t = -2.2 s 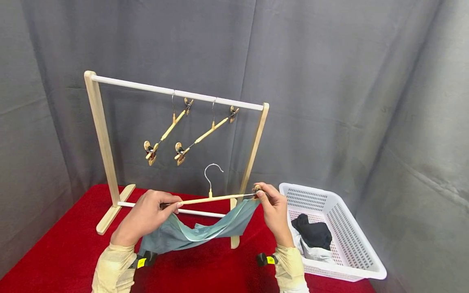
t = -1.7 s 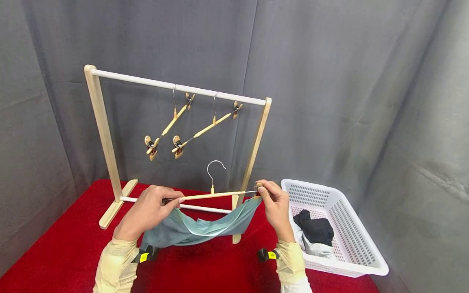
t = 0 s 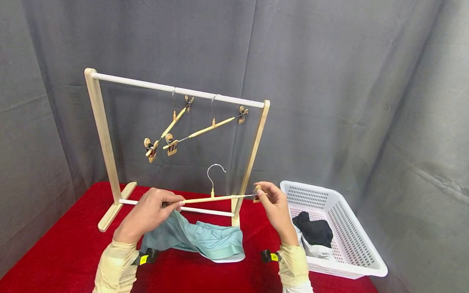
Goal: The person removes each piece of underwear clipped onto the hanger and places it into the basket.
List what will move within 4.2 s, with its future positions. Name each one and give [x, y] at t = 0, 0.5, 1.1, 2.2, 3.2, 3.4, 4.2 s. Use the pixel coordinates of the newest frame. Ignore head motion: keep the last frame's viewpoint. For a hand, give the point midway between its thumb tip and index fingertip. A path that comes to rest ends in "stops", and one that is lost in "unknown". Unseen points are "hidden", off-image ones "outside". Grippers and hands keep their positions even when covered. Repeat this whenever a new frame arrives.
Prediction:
wooden clip hanger: [213, 199] [216, 205] [218, 207] [227, 202] stops
left hand: [188, 201] [191, 206] [193, 208] [187, 195] [188, 192] stops
right hand: [257, 186] [248, 201] [245, 207] [253, 204] stops

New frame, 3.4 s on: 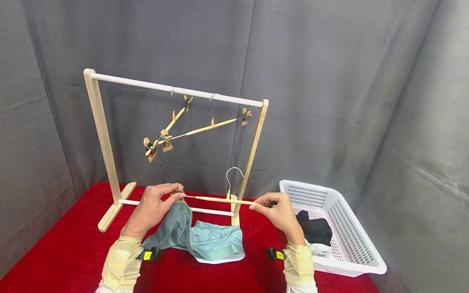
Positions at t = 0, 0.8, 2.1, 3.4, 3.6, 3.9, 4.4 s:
wooden clip hanger: [228, 200] [228, 200] [220, 204] [210, 207] [207, 205] [205, 202] [203, 201]
left hand: [188, 191] [188, 191] [191, 196] [193, 209] [190, 207] [188, 204] [186, 203]
right hand: [253, 202] [253, 202] [247, 205] [238, 201] [241, 197] [241, 207] [198, 236]

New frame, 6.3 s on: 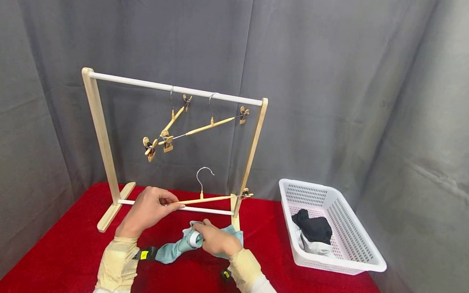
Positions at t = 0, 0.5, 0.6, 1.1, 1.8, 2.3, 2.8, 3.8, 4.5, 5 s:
light teal underwear: [192, 241] [207, 237] [208, 235] [215, 227] [231, 223] [245, 225] [265, 214] [311, 205] [314, 223] [313, 227]
right hand: [200, 231] [212, 219] [213, 216] [219, 215] [233, 209] [249, 209] [270, 199] [314, 186] [311, 208] [316, 216]

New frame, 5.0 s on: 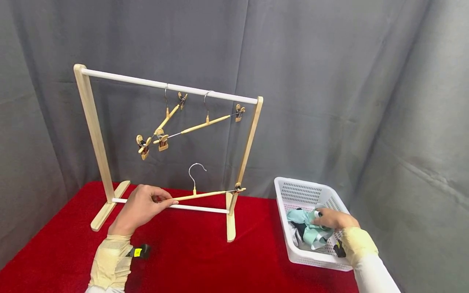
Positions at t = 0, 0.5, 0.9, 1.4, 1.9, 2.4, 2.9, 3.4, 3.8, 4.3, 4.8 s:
wooden clip hanger: [195, 196] [195, 196] [194, 196] [196, 197] [195, 197] [192, 197] [191, 197] [168, 196] [141, 194] [109, 164] [115, 124]
light teal underwear: [308, 225] [308, 227] [310, 227] [322, 217] stops
left hand: [178, 199] [178, 199] [177, 200] [180, 201] [178, 201] [175, 200] [172, 200] [149, 202] [119, 202] [88, 179] [97, 141]
right hand: [311, 214] [308, 216] [312, 212] [310, 201] [276, 177] [249, 154] [246, 147] stops

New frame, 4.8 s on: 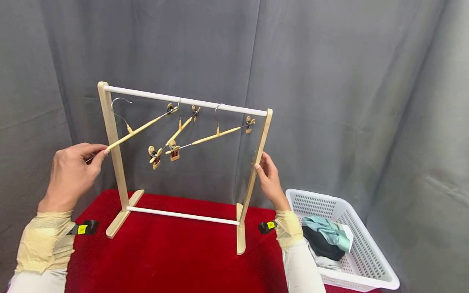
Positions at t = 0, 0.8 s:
wooden clip hanger: [132, 134] [142, 120]
left hand: [115, 151] [127, 134]

